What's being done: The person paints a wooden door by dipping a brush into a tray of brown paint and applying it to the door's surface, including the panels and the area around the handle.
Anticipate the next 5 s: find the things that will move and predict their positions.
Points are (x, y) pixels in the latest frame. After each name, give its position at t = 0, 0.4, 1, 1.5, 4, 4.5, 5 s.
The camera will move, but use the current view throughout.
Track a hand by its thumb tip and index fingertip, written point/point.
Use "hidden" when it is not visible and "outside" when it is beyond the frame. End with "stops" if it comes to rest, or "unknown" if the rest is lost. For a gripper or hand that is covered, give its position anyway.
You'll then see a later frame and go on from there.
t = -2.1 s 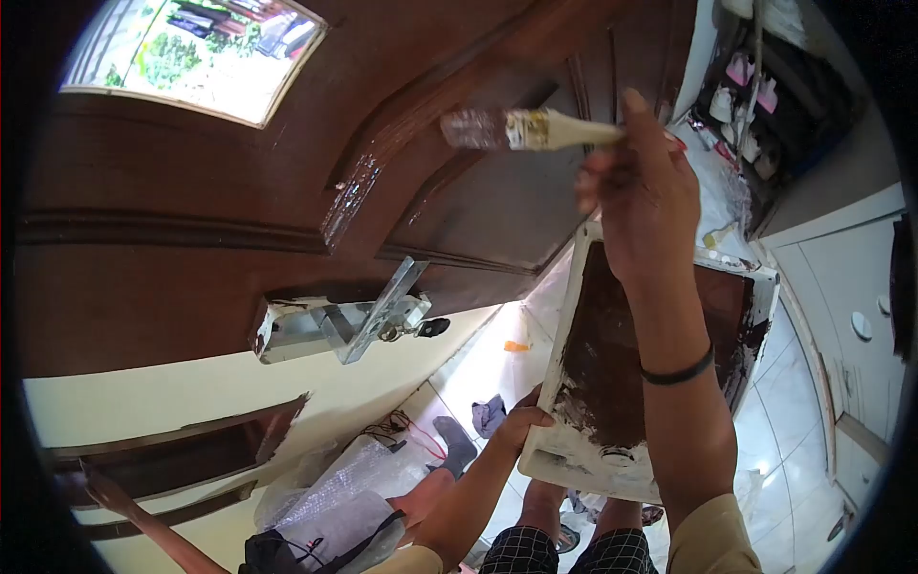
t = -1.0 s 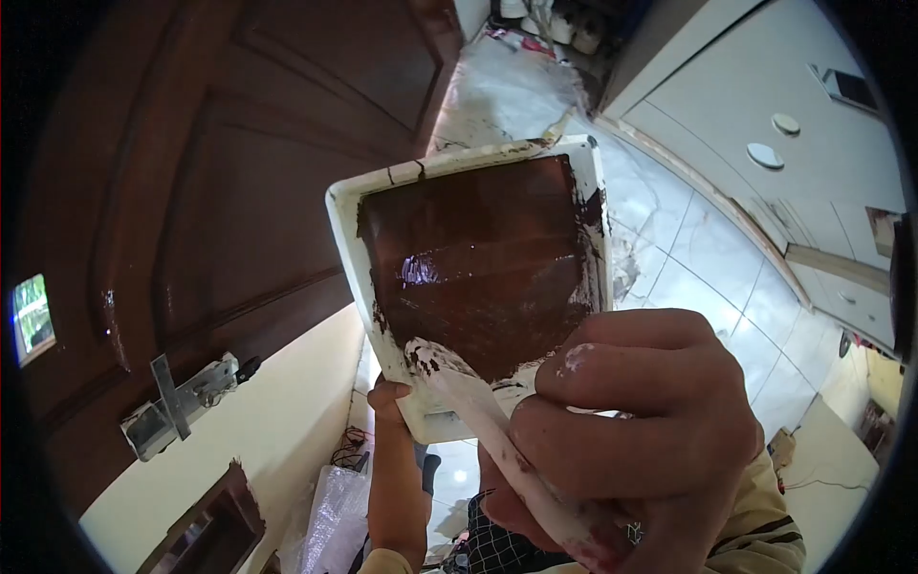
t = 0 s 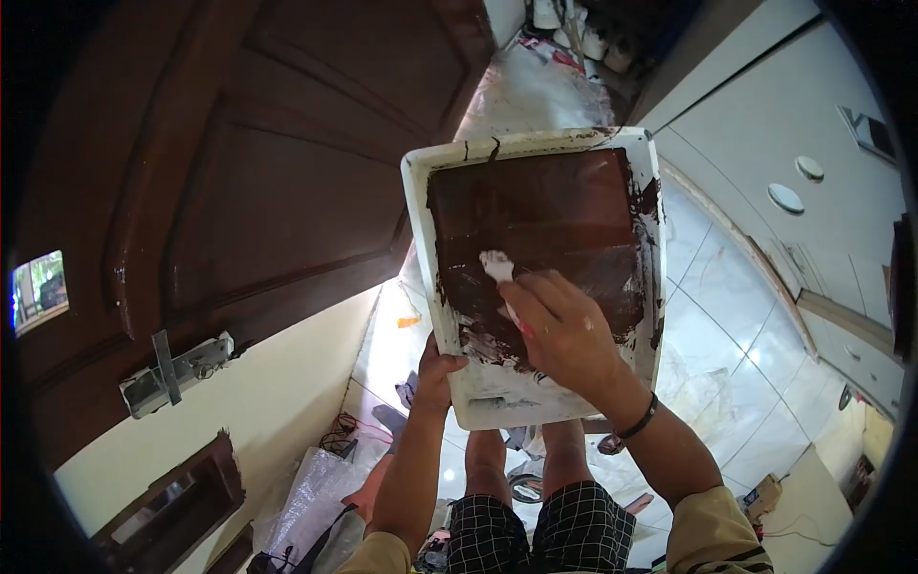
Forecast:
paintbrush with red-tipped handle: (503, 280) (487, 272) (505, 233) (265, 134) (244, 302) (204, 321) (494, 301)
white paint tray: (536, 273) (541, 271) (501, 283) (483, 295) (476, 305) (481, 316) (473, 303)
left hand: (458, 362)/(467, 315) (472, 345)/(468, 313) (432, 348)/(436, 322) (407, 358)/(414, 332) (408, 373)/(411, 343) (407, 377)/(410, 351) (408, 369)/(411, 343)
right hand: (524, 316)/(511, 288) (512, 313)/(493, 284) (563, 242)/(546, 226) (270, 167)/(275, 133) (281, 332)/(256, 314) (241, 349)/(224, 333) (521, 342)/(511, 317)

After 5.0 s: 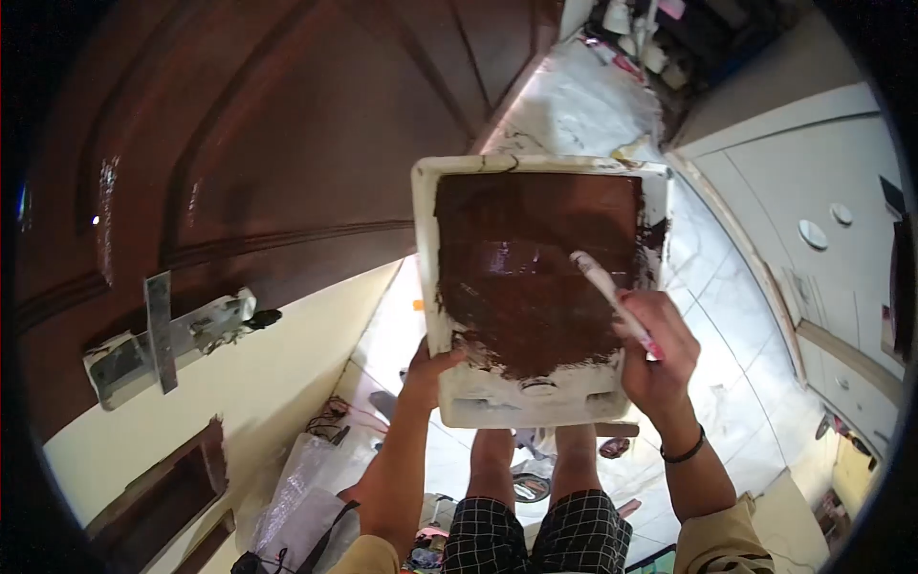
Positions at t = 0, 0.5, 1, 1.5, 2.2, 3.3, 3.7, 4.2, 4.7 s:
paintbrush with red-tipped handle: (602, 283) (554, 304) (593, 117) (518, 15) (458, 3) (455, 76) outside (427, 96) (574, 247)
left hand: (459, 354)/(461, 325) (462, 356)/(468, 326) (458, 350)/(461, 317) (451, 356)/(455, 327) (450, 362)/(450, 329) (460, 353)/(465, 323) (461, 352)/(464, 319) (483, 345)/(484, 307) (474, 326)/(479, 298)
right hand: (622, 329)/(625, 300) (579, 335)/(575, 312) (656, 142)/(623, 124) (578, 20)/(545, 27) (532, 20)/(489, 18) (477, 65)/(469, 76) outside (450, 91)/(449, 100) (597, 274)/(593, 254)

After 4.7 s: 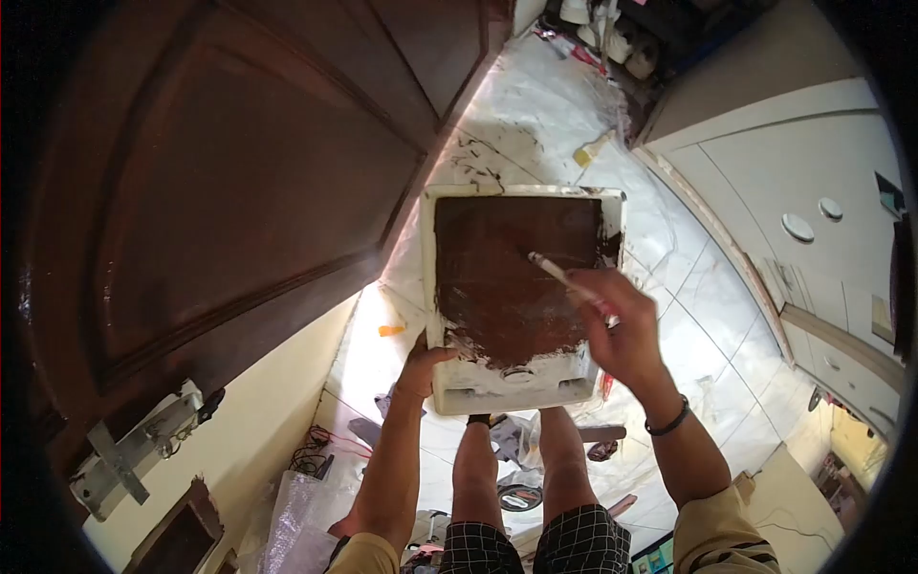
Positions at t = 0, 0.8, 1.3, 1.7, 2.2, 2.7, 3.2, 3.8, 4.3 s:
paintbrush with red-tipped handle: (556, 273) (528, 206) (422, 141) (402, 136) (383, 118) (429, 148) (392, 108) (545, 239) (548, 294)
white paint tray: (521, 294) (502, 264) (495, 276) (495, 275) (498, 272) (500, 282) (511, 286) (518, 284) (530, 287)
left hand: (452, 354)/(454, 322) (445, 308)/(451, 283) (432, 314)/(438, 289) (435, 312)/(441, 285) (434, 310)/(438, 284) (435, 317)/(444, 291) (444, 322)/(450, 292) (458, 330)/(462, 301) (473, 336)/(474, 308)
right hand: (584, 302)/(579, 280) (561, 207)/(546, 202) (442, 144)/(435, 143) (415, 139)/(414, 142) (403, 119)/(398, 121) (446, 143)/(437, 149) (433, 113)/(413, 112) (569, 258)/(562, 244) (565, 303)/(563, 290)

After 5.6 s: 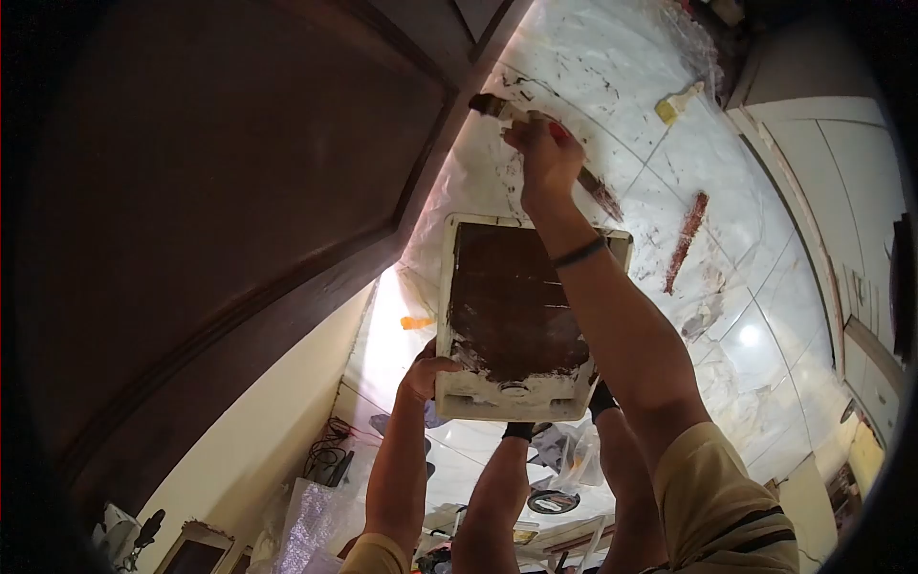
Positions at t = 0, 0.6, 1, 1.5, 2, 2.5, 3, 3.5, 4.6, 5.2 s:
paintbrush with red-tipped handle: (516, 115) (482, 96) (467, 86) (473, 80) (591, 353) (575, 415) (510, 434) (277, 379) (169, 453) (288, 359)
white paint tray: (528, 316) (531, 316) (534, 312) (530, 324) (567, 335) (589, 353) (550, 382) (501, 417) (510, 419) (521, 420)
left hand: (452, 367)/(467, 337) (455, 368)/(473, 336) (455, 365)/(472, 332) (453, 373)/(469, 342) (485, 406)/(494, 368) (508, 439)/(512, 392) (477, 455)/(482, 415) (429, 460)/(437, 425) (422, 467)/(430, 434) (425, 466)/(431, 433)
right hand: (534, 112)/(523, 116) (495, 95)/(489, 98) (512, 93)/(487, 95) (490, 79)/(481, 85) (610, 389)/(606, 359) (604, 442)/(600, 426) (567, 453)/(546, 424) (290, 407)/(298, 378) (195, 486)/(191, 451) (306, 379)/(307, 352)

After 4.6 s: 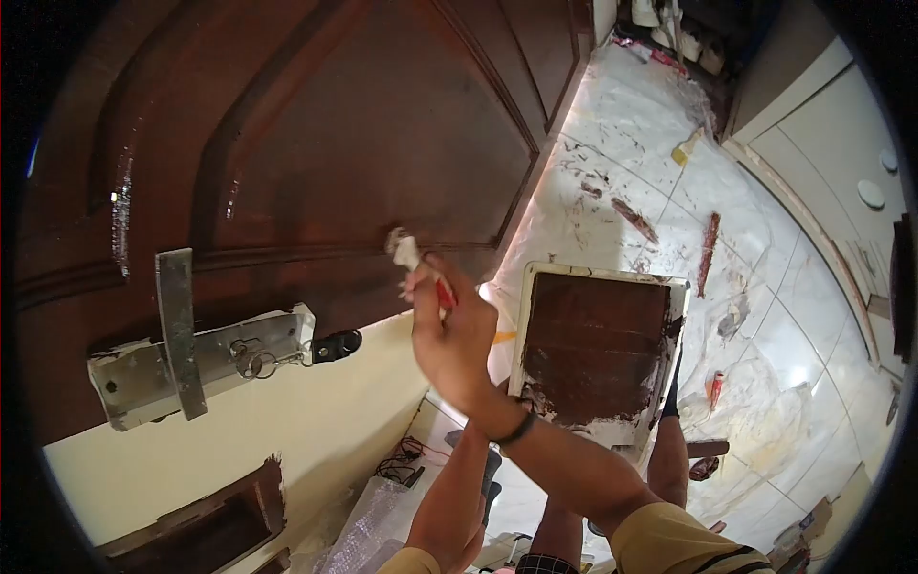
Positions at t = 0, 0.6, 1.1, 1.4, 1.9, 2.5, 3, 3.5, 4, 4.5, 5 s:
paintbrush with red-tipped handle: (412, 258) (472, 258) (317, 293) (479, 259) (645, 326) (661, 327) (659, 311) (352, 263) (364, 237) (403, 247) (368, 300)
white paint tray: (594, 359) (602, 364) (606, 364) (608, 361) (618, 341) (625, 334) (623, 333) (608, 350) (603, 363) (603, 364) (609, 366)
left hand: (524, 407)/(531, 381) (525, 411)/(530, 384) (528, 414)/(533, 387) (534, 413)/(539, 385) (551, 401)/(554, 368) (560, 403)/(565, 368) (557, 407)/(561, 370) (540, 421)/(546, 385) (535, 430)/(537, 394) (536, 432)/(540, 394) (544, 436)/(548, 397)
right hand: (426, 280)/(426, 263) (486, 265)/(481, 259) (360, 330)/(353, 296) (496, 267)/(490, 259) (659, 351)/(659, 327) (691, 325)/(681, 319) (697, 311)/(685, 302) (344, 249)/(377, 257) (357, 222)/(385, 242) (412, 217)/(434, 245) (354, 280)/(396, 289)

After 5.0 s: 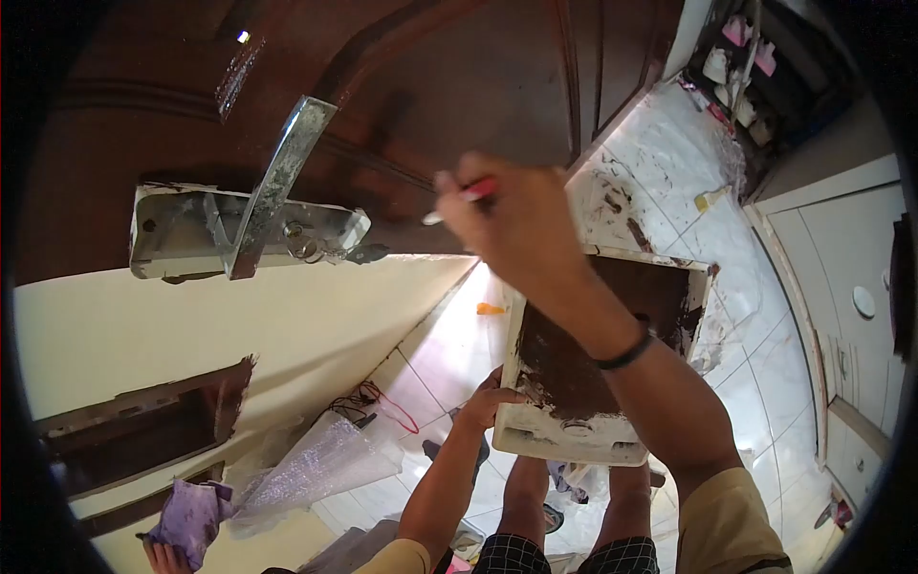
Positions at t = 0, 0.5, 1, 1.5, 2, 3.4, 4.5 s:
paintbrush with red-tipped handle: (449, 208) (401, 196) (643, 286) (602, 352) (547, 387) (428, 251) (483, 212)
white paint tray: (595, 353) (596, 356) (586, 344) (607, 353) (573, 365) (540, 377) (544, 384)
left hand: (521, 399)/(532, 365) (523, 406)/(533, 372) (519, 408)/(524, 381) (545, 432)/(547, 399) (521, 443)/(522, 410) (503, 445)/(503, 417) (510, 450)/(511, 421)
right hand: (444, 186)/(476, 207) (400, 156)/(425, 193) (668, 292)/(663, 282) (617, 381)/(609, 362) (566, 401)/(553, 381) (455, 265)/(434, 263) (512, 237)/(492, 235)

